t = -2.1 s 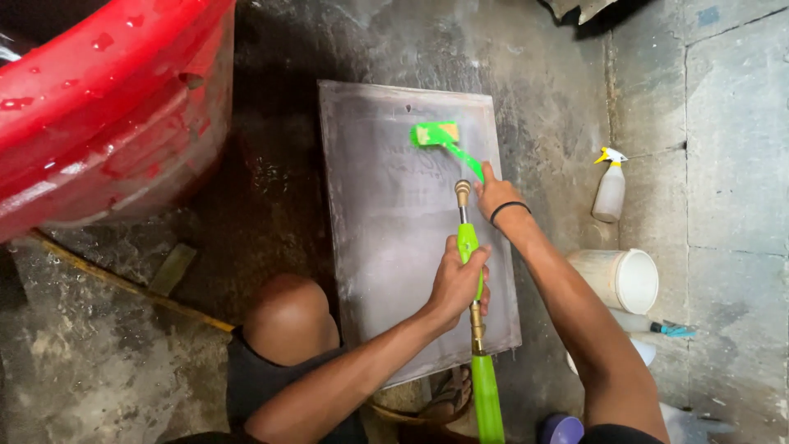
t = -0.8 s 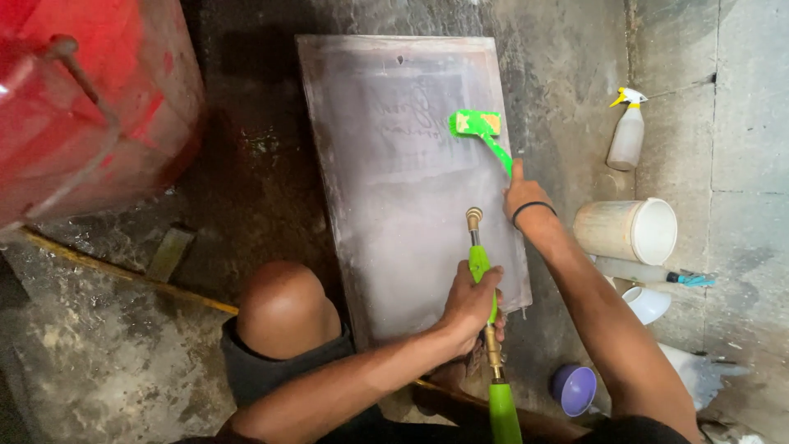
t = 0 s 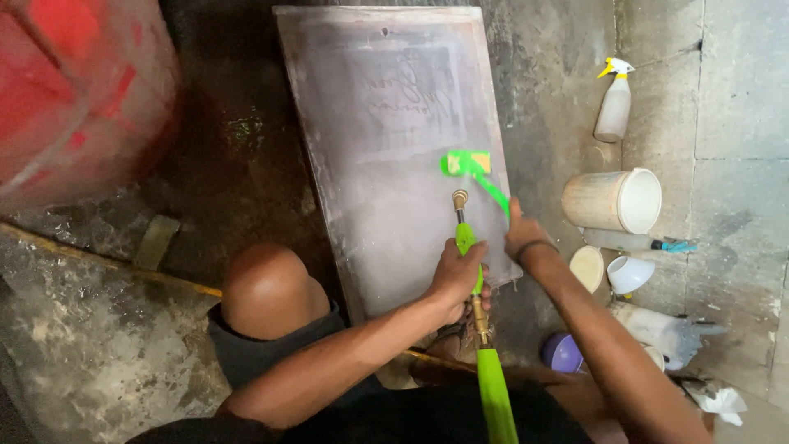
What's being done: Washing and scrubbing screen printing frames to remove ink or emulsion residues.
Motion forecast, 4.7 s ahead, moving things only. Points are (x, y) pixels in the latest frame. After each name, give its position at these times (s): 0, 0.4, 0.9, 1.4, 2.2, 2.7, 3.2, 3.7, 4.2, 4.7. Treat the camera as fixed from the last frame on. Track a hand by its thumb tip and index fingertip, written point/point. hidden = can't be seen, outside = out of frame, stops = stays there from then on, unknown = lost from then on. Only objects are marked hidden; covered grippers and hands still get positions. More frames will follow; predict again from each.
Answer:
green long-handled scrub brush: (481, 179) (484, 221) (478, 206) (452, 207) (395, 253) (387, 247) (374, 205) (381, 187) (432, 208) (426, 112)
green and brass hose spray gun: (477, 305) (482, 324) (493, 344) (484, 368) (466, 378) (458, 380) (462, 382) (453, 372) (469, 341) (480, 311)
left hand: (485, 241)/(478, 248) (488, 260)/(481, 267) (493, 280)/(484, 287) (478, 307)/(470, 311) (444, 312)/(440, 305) (433, 316)/(433, 320) (435, 326)/(436, 332) (425, 310)/(430, 318) (455, 280)/(453, 294) (473, 255)/(465, 265)
right hand: (509, 234)/(514, 201) (509, 278)/(517, 245) (501, 269)/(512, 238) (489, 276)/(495, 241) (455, 321)/(449, 275) (430, 320)/(430, 265) (414, 273)/(414, 227) (431, 240)/(425, 199) (466, 272)/(470, 228) (457, 181)/(458, 137)

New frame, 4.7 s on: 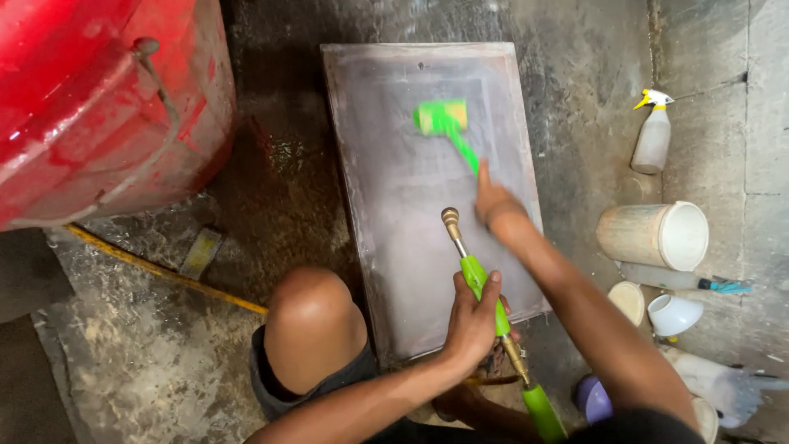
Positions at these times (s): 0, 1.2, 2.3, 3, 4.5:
green long-handled scrub brush: (454, 136) (503, 98) (432, 81) (495, 92) (454, 177)
green and brass hose spray gun: (503, 333) (503, 317) (481, 291) (484, 315) (506, 346)
left hand: (497, 275)/(488, 285) (508, 255)/(495, 268) (474, 229)/(465, 247) (492, 247)/(478, 261) (500, 289)/(491, 299)
right hand: (482, 203)/(485, 161) (517, 167)/(531, 122) (454, 111)/(469, 146) (497, 106)/(506, 140) (481, 208)/(504, 227)

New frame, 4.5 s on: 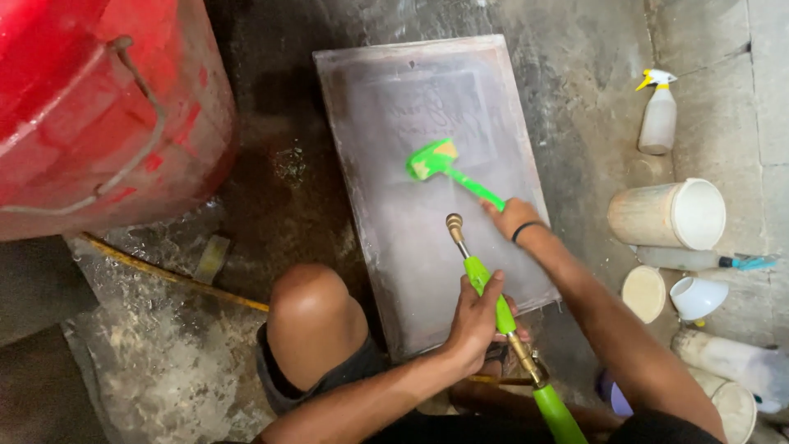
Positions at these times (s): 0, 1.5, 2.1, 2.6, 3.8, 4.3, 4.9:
green long-handled scrub brush: (451, 173) (504, 133) (618, 287) (597, 300) stops
green and brass hose spray gun: (508, 331) (506, 342) (476, 336) (436, 335) (428, 387) (414, 400) (402, 404)
screen printing frame with faint lettering: (434, 191) (434, 191) (434, 191) (452, 200) (534, 231) (458, 194) (415, 158)
left hand: (497, 274)/(491, 285) (504, 277)/(497, 287) (471, 273)/(467, 282) (414, 282)/(414, 290) (401, 323)/(403, 328) (382, 346)/(383, 341) (383, 336)/(381, 336)
right hand: (481, 200)/(507, 219) (510, 162)/(525, 174) (610, 310)/(617, 329) (540, 250)/(547, 253) (632, 363)/(662, 310) (441, 339)/(461, 290) (360, 297)/(372, 261)

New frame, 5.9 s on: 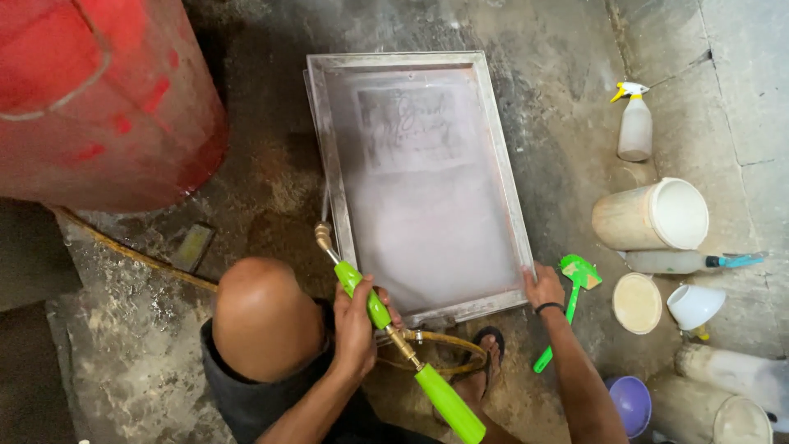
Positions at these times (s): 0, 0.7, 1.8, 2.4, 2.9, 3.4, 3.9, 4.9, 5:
green long-handled scrub brush: (574, 290) (588, 204) (465, 178) (464, 128) (440, 83) (458, 78) (462, 78) (370, 126) (380, 145)
green and brass hose spray gun: (390, 329) (477, 329) (456, 254) (450, 255) (424, 230) (419, 227) (421, 231) (411, 233) (413, 232)
left hand: (371, 279)/(368, 283) (480, 276)/(472, 277) (462, 217)/(457, 216) (454, 215)/(449, 215) (432, 186)/(421, 189) (426, 181)/(415, 184) (427, 184)/(417, 186) (405, 189)/(396, 192) (406, 192)/(397, 194)
right hand: (528, 267)/(542, 264) (590, 233)/(597, 224) (481, 196)/(477, 180) (475, 147)/(477, 139) (454, 95)/(457, 96) (460, 92)/(463, 90) (465, 90)/(469, 91) (390, 141)/(387, 129) (398, 164)/(392, 145)

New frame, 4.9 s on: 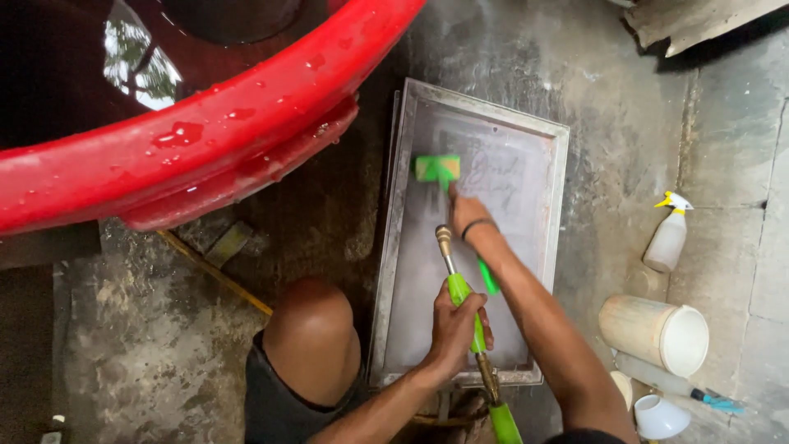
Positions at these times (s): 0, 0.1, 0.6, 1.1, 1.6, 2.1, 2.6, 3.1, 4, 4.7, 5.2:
green long-handled scrub brush: (444, 183) (446, 205) (447, 240) (443, 252) (444, 251) (470, 183) (496, 160) (482, 149) (489, 146) (533, 165) (458, 164)
green and brass hose spray gun: (478, 349) (480, 347) (487, 379) (491, 399) (490, 389) (491, 373) (487, 364) (480, 355) (476, 352) (479, 357) (486, 362)
left hand: (484, 299)/(472, 295) (483, 301)/(472, 297) (491, 329)/(482, 328) (496, 342)/(486, 341) (491, 334)/(481, 329) (501, 322)/(488, 322) (498, 312)/(485, 313) (490, 302)/(477, 303) (486, 301)/(474, 300) (492, 308)/(479, 306) (502, 314)/(488, 314)
right hand: (455, 202)/(455, 186) (456, 228)/(454, 203) (458, 266)/(456, 239) (455, 286)/(453, 252) (456, 289)/(452, 254) (481, 211)/(478, 188) (494, 184)/(491, 172) (477, 172)/(478, 158) (485, 171)/(483, 163) (524, 180)/(526, 176) (478, 178)/(475, 168)

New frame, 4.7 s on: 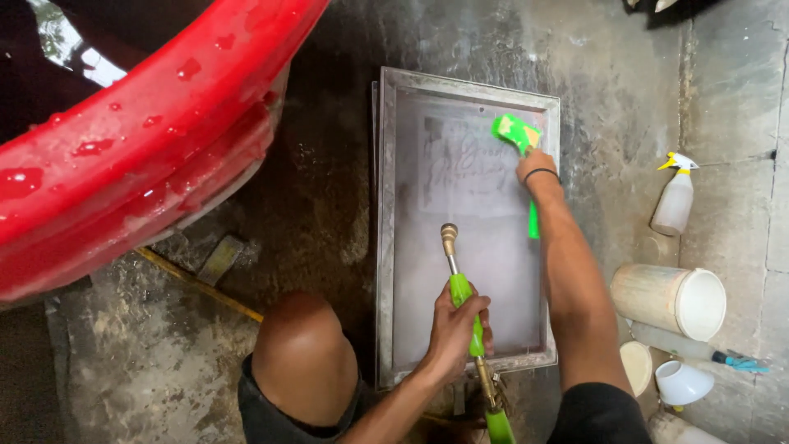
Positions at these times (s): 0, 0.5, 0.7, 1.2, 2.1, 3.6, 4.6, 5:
green long-handled scrub brush: (523, 144) (444, 151) (480, 127) (431, 212) (510, 219) (510, 191) (452, 205) (430, 239)
green and brass hose spray gun: (477, 354) (486, 359) (484, 356) (481, 363) (485, 399) (511, 375) (490, 380) (492, 378)
left hand: (487, 302)/(473, 301) (498, 306)/(484, 308) (494, 304)/(480, 305) (485, 311)/(472, 309) (496, 341)/(488, 343) (520, 327)/(508, 326) (490, 320)/(482, 322) (491, 322)/(482, 324)
right hand: (514, 161)/(516, 156) (466, 163)/(462, 153) (476, 149)/(475, 144) (449, 240)/(443, 220) (499, 240)/(501, 234) (515, 217)/(513, 198) (459, 224)/(457, 206) (453, 269)/(448, 256)

